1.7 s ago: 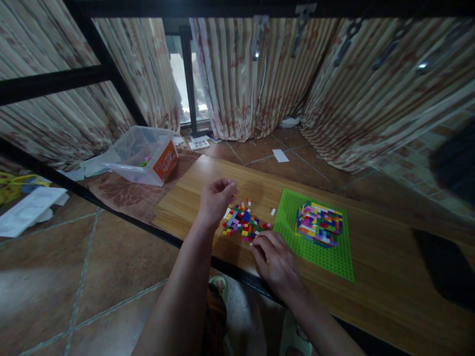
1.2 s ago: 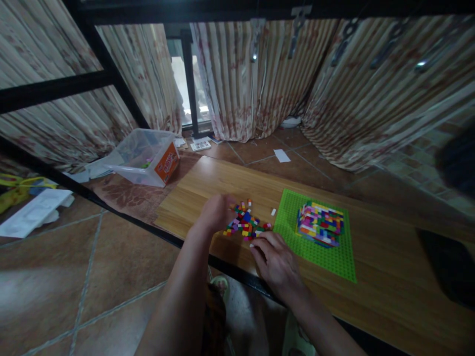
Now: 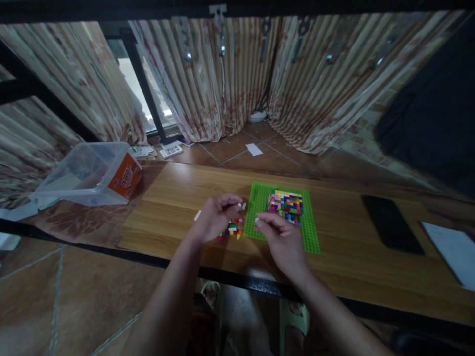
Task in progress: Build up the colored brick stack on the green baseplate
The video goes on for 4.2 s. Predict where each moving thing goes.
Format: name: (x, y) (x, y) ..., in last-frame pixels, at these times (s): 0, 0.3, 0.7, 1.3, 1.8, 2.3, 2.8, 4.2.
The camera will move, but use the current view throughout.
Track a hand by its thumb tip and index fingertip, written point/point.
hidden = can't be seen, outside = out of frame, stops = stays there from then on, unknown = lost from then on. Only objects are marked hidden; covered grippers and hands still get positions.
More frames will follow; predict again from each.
small pale pink brick: (257, 220) (259, 220) (256, 223) (255, 225) (254, 226) (251, 228) (250, 230) (248, 231)
left hand: (243, 208)/(244, 206) (234, 205)/(233, 201) (218, 208)/(225, 207) (215, 220)/(220, 210) (200, 219)/(202, 209) (200, 217)/(203, 211) (197, 225)/(199, 213) (208, 229)/(207, 224)
right hand: (258, 222)/(255, 218) (259, 223)/(256, 218) (258, 225)/(254, 221) (256, 227)/(252, 223) (254, 229)/(252, 224) (251, 230)/(249, 226) (251, 232)/(248, 227) (247, 233)/(245, 228)

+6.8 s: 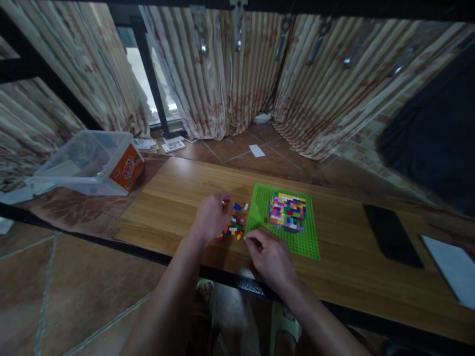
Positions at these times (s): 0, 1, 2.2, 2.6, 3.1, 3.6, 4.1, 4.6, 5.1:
small pale pink brick: (246, 238) (239, 221) (280, 214) (279, 215) hidden hidden hidden hidden hidden
left hand: (231, 203)/(234, 199) (224, 202)/(228, 200) (265, 224)/(269, 215) (269, 228)/(273, 219) (270, 228)/(273, 219) stops
right hand: (251, 238)/(245, 243) (243, 221)/(237, 223) (281, 212)/(278, 210) (280, 212)/(279, 210) (282, 213)/(278, 211) (285, 211)/(281, 210) (285, 209)/(284, 208) (283, 210)/(282, 209) (281, 209)/(280, 211)

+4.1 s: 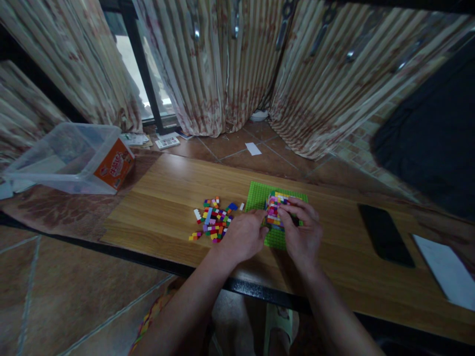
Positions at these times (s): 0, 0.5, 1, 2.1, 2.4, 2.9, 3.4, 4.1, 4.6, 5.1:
small orange brick: hidden hidden hidden hidden hidden hidden hidden hidden (236, 238) (247, 224)
left hand: (266, 230)/(269, 219) (267, 230)/(269, 219) (267, 232)/(268, 221) (269, 231)/(271, 214) (269, 232)/(270, 215) (266, 231)/(270, 214) (266, 231)/(270, 215) (235, 205)/(238, 192) (229, 205)/(232, 194) (229, 205)/(232, 194)
right hand: (282, 210)/(280, 208) (279, 210)/(278, 209) (278, 210)/(276, 211) (276, 207)/(277, 207) (279, 208)/(277, 207) (289, 220)/(278, 212) (285, 222)/(272, 212) (258, 232)/(248, 229) (233, 242)/(235, 233) (245, 230)/(244, 222)

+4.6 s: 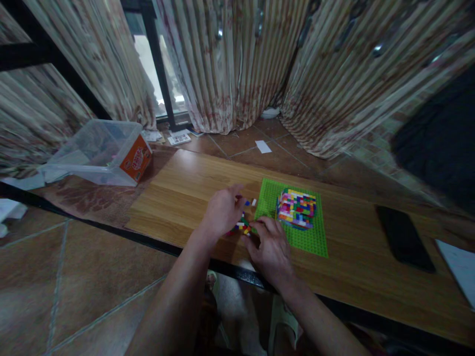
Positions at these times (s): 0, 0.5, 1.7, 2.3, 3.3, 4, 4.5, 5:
small orange brick: (248, 231) (260, 218) (292, 208) (294, 208) hidden hidden hidden hidden
left hand: (242, 199)/(246, 189) (242, 199)/(245, 189) (276, 221)/(280, 211) (277, 222)/(280, 211) (279, 222)/(283, 210) (244, 198)/(247, 189) (238, 195)/(240, 185) (237, 196)/(240, 188)
right hand: (245, 235)/(247, 226) (258, 224)/(257, 216) (293, 210)/(290, 207) (296, 212)/(289, 211) (306, 214)/(294, 204) (280, 224)/(270, 216) (244, 234)/(235, 227) (248, 230)/(242, 228)

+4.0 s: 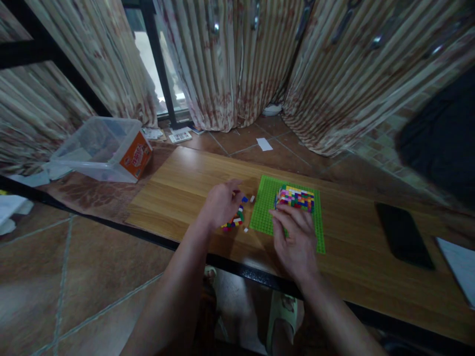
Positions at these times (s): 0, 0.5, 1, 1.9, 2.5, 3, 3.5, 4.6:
small yellow brick: hidden hidden hidden hidden (238, 226) (258, 214) (282, 211) (293, 207)
left hand: (241, 194)/(245, 185) (235, 191)/(238, 182) (234, 192)/(238, 184) (235, 193)/(239, 187) (237, 194)/(240, 186) (258, 216)/(257, 220) (258, 206)/(255, 211) (262, 214)/(263, 220)
right hand: (277, 220)/(267, 212) (241, 230)/(233, 223) (245, 226)/(239, 224) (247, 229)/(242, 224) (241, 229)/(237, 228) (257, 217)/(255, 220) (289, 211)/(283, 203) (296, 208)/(289, 207)

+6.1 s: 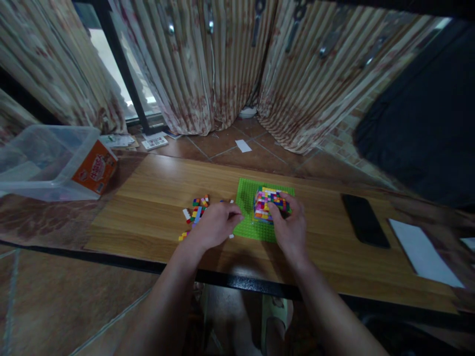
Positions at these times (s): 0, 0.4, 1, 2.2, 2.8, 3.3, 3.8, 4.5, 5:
small white brick: (231, 236) (231, 236) (236, 224) (252, 209) (257, 210) (255, 218) hidden hidden hidden
small purple brick: hidden hidden hidden (249, 210) (254, 210) (253, 220) (254, 215) (258, 217) (288, 204)
left hand: (241, 217)/(239, 227) (228, 208)/(234, 214) (227, 212)/(234, 215) (251, 214)/(255, 216) (257, 215)/(260, 216) (253, 222)/(259, 225) (256, 220)/(260, 222) (259, 217)/(256, 220) (257, 221)/(258, 225)
right hand: (272, 203)/(279, 194) (251, 224)/(244, 223) (237, 226)/(232, 227) (255, 210)/(254, 209) (259, 212)/(259, 211) (257, 217)/(256, 218) (258, 218)/(257, 217) (256, 219)/(254, 215) (287, 208)/(284, 206)

